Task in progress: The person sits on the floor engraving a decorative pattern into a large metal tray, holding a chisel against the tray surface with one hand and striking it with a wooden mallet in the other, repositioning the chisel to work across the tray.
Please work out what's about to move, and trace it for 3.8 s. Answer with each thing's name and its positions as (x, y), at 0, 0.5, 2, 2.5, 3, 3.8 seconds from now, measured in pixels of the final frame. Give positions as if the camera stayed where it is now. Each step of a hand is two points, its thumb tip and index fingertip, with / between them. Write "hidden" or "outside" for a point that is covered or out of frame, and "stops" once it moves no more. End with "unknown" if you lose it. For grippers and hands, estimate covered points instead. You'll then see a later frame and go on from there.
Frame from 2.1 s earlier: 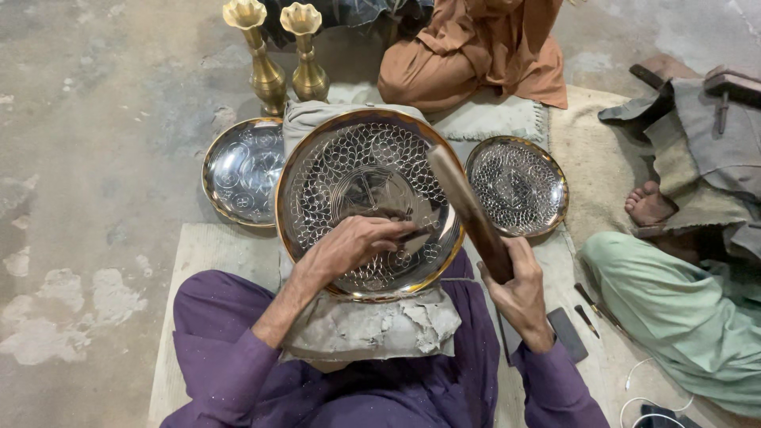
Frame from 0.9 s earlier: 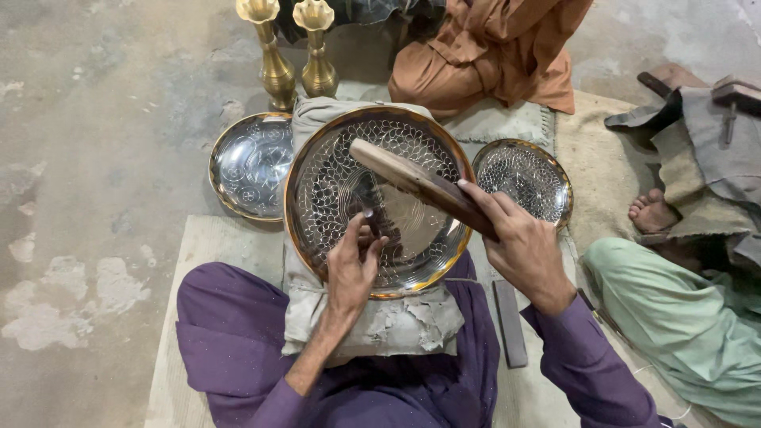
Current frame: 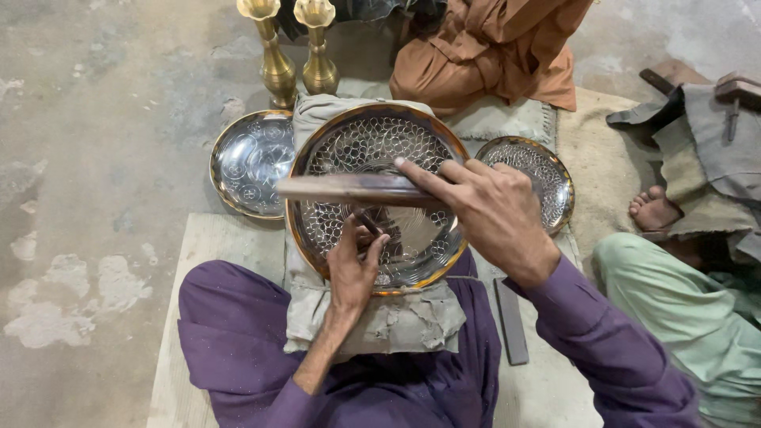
long wooden mallet stick: (375, 190) (390, 191) (454, 228) (459, 190) (400, 177) (438, 188)
small dark metal chisel: (367, 224) (382, 219) (418, 234) (366, 217) (368, 221) (398, 217)
left hand: (383, 236)/(361, 207) (387, 233)/(382, 209) (401, 250)/(421, 220) (374, 230)/(367, 206) (377, 235)/(366, 208) (389, 237)/(398, 205)
right hand: (455, 189)/(405, 157) (466, 202)/(437, 169) (490, 273)/(486, 240) (478, 240)/(491, 200) (464, 210)/(443, 161) (488, 221)/(473, 174)

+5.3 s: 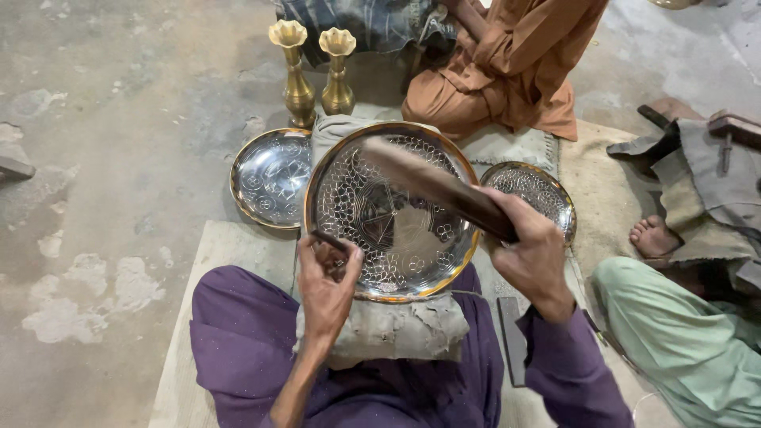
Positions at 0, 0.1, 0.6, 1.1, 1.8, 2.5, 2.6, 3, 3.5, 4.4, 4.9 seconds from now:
long wooden mallet stick: (444, 190) (519, 188) (547, 308) (529, 285) (483, 201) (495, 221) (493, 223) (482, 224) (478, 229) (476, 240) (532, 276)
small dark metal chisel: (331, 243) (322, 257) (299, 278) (279, 298) (347, 216) (411, 222) (413, 224) (419, 228) (425, 234) (424, 239) (402, 216)
left hand: (354, 251)/(332, 239) (353, 275)/(343, 260) (426, 418)/(420, 412) (303, 282)/(303, 301) (356, 235)/(344, 197) (405, 242)/(414, 211) (405, 242)/(417, 211) (409, 246)/(424, 213) (413, 250)/(433, 220) (409, 254)/(431, 223) (400, 240)/(404, 200)
right hand: (485, 232)/(481, 191) (492, 247)/(502, 232) (486, 320)/(507, 313) (481, 310)/(490, 307) (454, 253)/(465, 251) (494, 273)/(511, 232) (497, 272)/(512, 229) (503, 270)/(508, 224) (510, 273)/(503, 221) (513, 281)/(500, 233) (494, 315)/(519, 285)

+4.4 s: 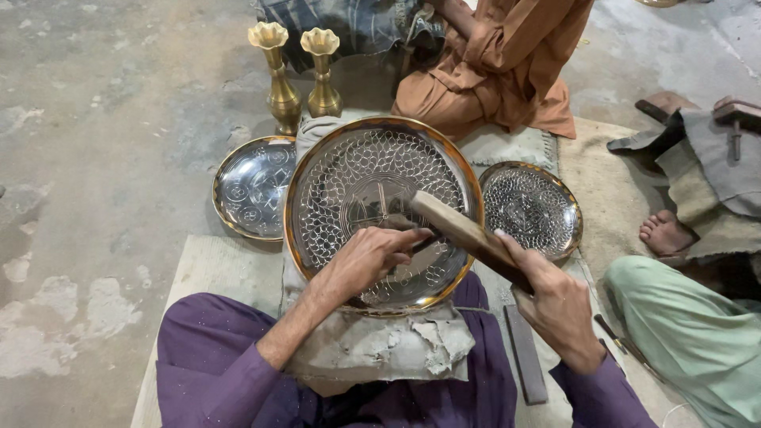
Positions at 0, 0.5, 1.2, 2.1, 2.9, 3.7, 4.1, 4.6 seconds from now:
long wooden mallet stick: (478, 244) (541, 279) (514, 251) (474, 180) (442, 209) (556, 258) (479, 276) (476, 284)
small dark metal chisel: (422, 245) (397, 221) (421, 246) (402, 232) (409, 234) (427, 255) (430, 270) (433, 279)
left hand: (407, 262)/(429, 227) (396, 247)/(399, 203) (406, 263)/(431, 232) (396, 255)/(403, 219) (403, 256)/(412, 220) (405, 273)/(432, 244) (407, 275)/(436, 261) (407, 275)/(434, 269)
right hand: (520, 287)/(503, 234) (503, 324)/(527, 291) (491, 308)/(504, 299) (489, 248)/(505, 225) (497, 263)/(500, 234) (497, 302)/(511, 292) (482, 317)/(497, 303) (479, 319)/(494, 306)

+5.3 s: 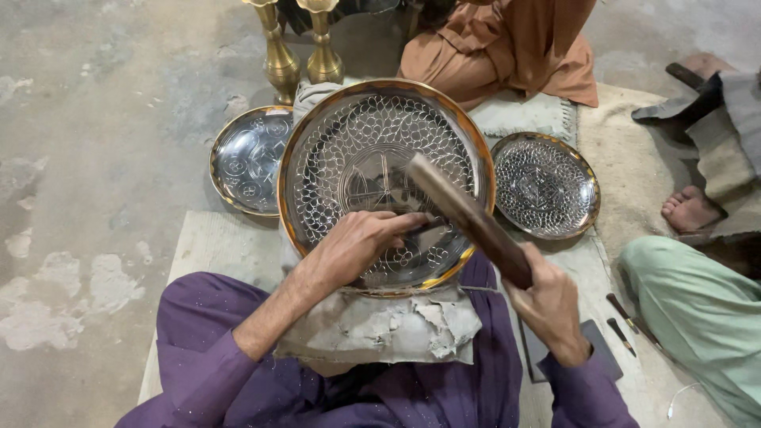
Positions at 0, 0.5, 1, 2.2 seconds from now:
long wooden mallet stick: (471, 222) (475, 166) (416, 122) (511, 197)
small dark metal chisel: (424, 226) (404, 214) (380, 211) (416, 222)
left hand: (400, 243)/(421, 215) (392, 235)/(401, 200) (382, 235)/(372, 200) (402, 242)/(417, 205)
right hand: (502, 276)/(511, 252) (494, 238)/(505, 213) (475, 194)/(484, 152) (509, 248)/(524, 221)

